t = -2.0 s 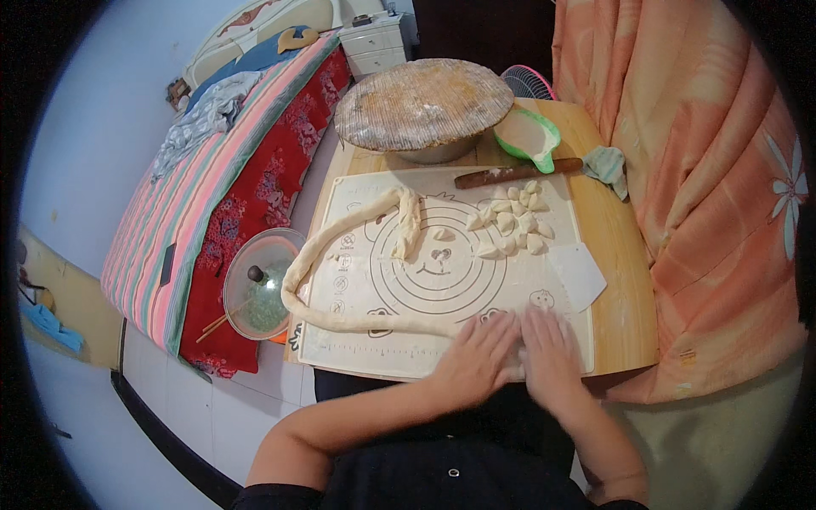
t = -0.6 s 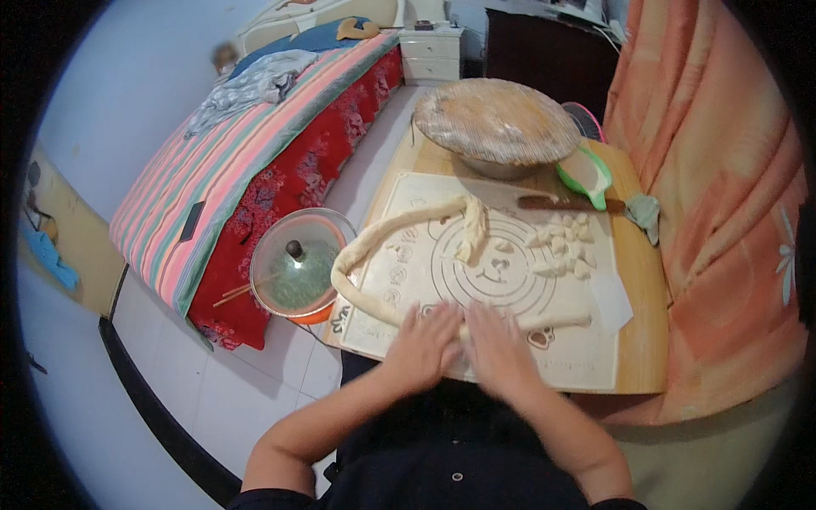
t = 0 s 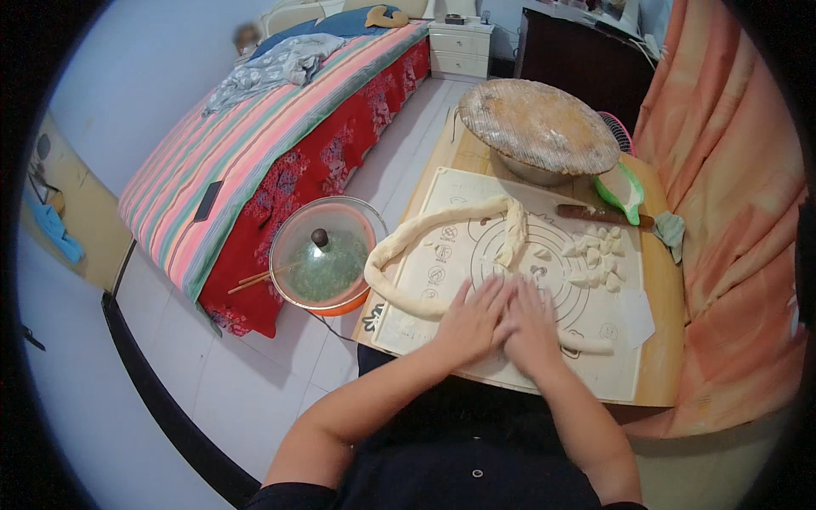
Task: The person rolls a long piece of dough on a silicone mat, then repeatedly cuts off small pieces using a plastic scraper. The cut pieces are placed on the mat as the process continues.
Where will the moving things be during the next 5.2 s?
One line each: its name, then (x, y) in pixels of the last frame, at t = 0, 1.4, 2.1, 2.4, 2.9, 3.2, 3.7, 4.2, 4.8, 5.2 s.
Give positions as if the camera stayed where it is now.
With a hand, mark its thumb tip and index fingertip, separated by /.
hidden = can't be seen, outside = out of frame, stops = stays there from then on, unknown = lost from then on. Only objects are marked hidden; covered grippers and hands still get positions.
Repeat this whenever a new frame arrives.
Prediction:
white plastic dough scraper: (636, 317) (636, 317) (636, 317) (636, 317) (629, 334) (621, 328) (618, 336) (620, 330) (601, 323) (611, 316)
left hand: (512, 326)/(505, 284) (504, 330)/(510, 290) (518, 361)/(533, 326) (505, 341)/(521, 311) (589, 342)/(592, 329) (591, 345)/(595, 330) (589, 343)/(591, 334) (584, 342)/(591, 329) (581, 328)/(576, 320) (567, 334)/(569, 324)
right hand: (505, 320)/(510, 281) (554, 363)/(568, 328) (559, 376)/(575, 337) (616, 333)/(634, 310) (630, 332)/(639, 324) (620, 336)/(621, 335) (619, 341)/(624, 341) (622, 330)/(627, 328) (603, 332)/(607, 330) (611, 319)/(618, 316)

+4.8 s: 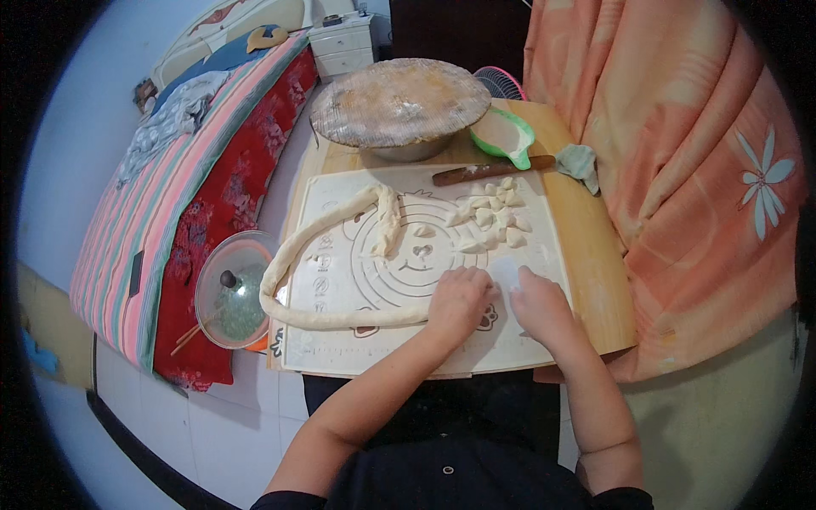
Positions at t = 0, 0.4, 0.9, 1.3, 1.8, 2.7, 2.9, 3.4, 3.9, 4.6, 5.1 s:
long dough rope: (270, 307) (266, 306) (263, 304) (261, 301) stops
white plastic dough scraper: (507, 283) (517, 273) (494, 287) (499, 279) (471, 265) (473, 274) (469, 278) (449, 265) (446, 292) (444, 279) (417, 263)
left hand: (493, 293)/(485, 286) (477, 304)/(475, 293) (477, 315)/(480, 300) (465, 299)/(460, 286) (461, 297)/(457, 287) (451, 313)/(451, 297) (443, 299)/(438, 286) (434, 298)/(432, 288) (436, 316)/(434, 306) (424, 297)/(418, 288) (417, 297)/(412, 285)
right hand: (516, 290)/(522, 286) (520, 274)/(529, 269) (498, 294)/(508, 286) (504, 280)/(517, 277) (479, 270)/(488, 264) (481, 274)/(491, 269) (474, 280)/(487, 273) (456, 266)/(467, 261) (453, 298)/(466, 294) (449, 278)/(463, 271) (425, 268)/(437, 260)

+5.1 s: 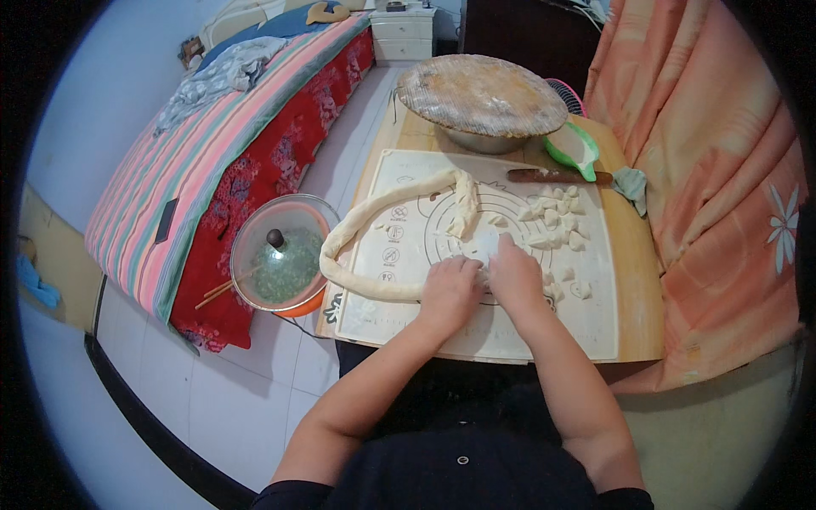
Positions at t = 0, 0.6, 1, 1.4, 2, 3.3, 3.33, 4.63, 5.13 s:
long dough rope: (328, 258) (327, 260) (327, 259) (326, 257) (331, 253) (352, 233) (352, 233) (349, 230) (412, 279)
white plastic dough scraper: (487, 251) (495, 285) (504, 259) (482, 265) (572, 271) (603, 266) stops
left hand: (482, 283)/(478, 272) (476, 303)/(474, 290) (466, 304)/(471, 285) (462, 284)/(456, 274) (459, 289)/(456, 257) (510, 282)/(530, 269) (499, 284)/(519, 269) (361, 229)/(349, 215) (392, 256)/(377, 238)
right hand: (494, 257)/(505, 252) (499, 285)/(511, 279) (507, 258)/(518, 255) (488, 273)/(500, 267) (576, 269)/(583, 255) (595, 195)/(593, 183) (590, 185)/(588, 175) (456, 306)/(460, 293) (582, 314)/(584, 307)

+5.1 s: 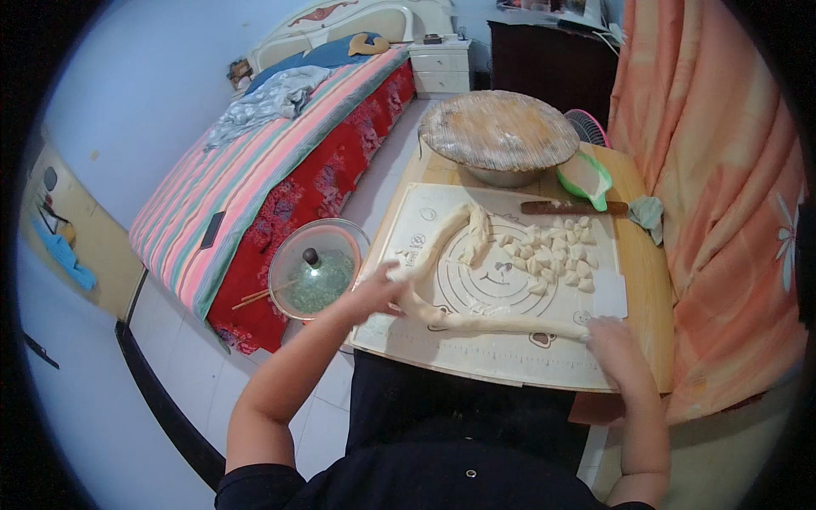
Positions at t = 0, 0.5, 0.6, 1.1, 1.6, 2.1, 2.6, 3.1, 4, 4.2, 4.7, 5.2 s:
long dough rope: (411, 296) (433, 301) (415, 303) (375, 290) (379, 299) (371, 299) (379, 299) (388, 306) (401, 317) (407, 316) (392, 318) (386, 314)
left hand: (407, 278)/(396, 262) (438, 323)/(442, 301) (432, 329)/(437, 307) (396, 317)/(406, 295) (468, 345)/(476, 317) (436, 332)/(441, 319) (439, 329)/(451, 307) (477, 338)/(494, 300) (579, 295)/(573, 261) (563, 260)/(555, 239) (540, 251)/(545, 236) (547, 270)/(555, 262)
right hand: (586, 343)/(589, 336) (461, 333)/(467, 308) (460, 330)/(468, 319) (472, 346)/(483, 334) (484, 351)/(500, 336) (496, 349)/(510, 334) (531, 352)/(542, 336) (562, 351)/(567, 335) (609, 265)/(582, 245) (582, 293)/(549, 260) (569, 281)/(540, 279) (596, 273)/(565, 251)

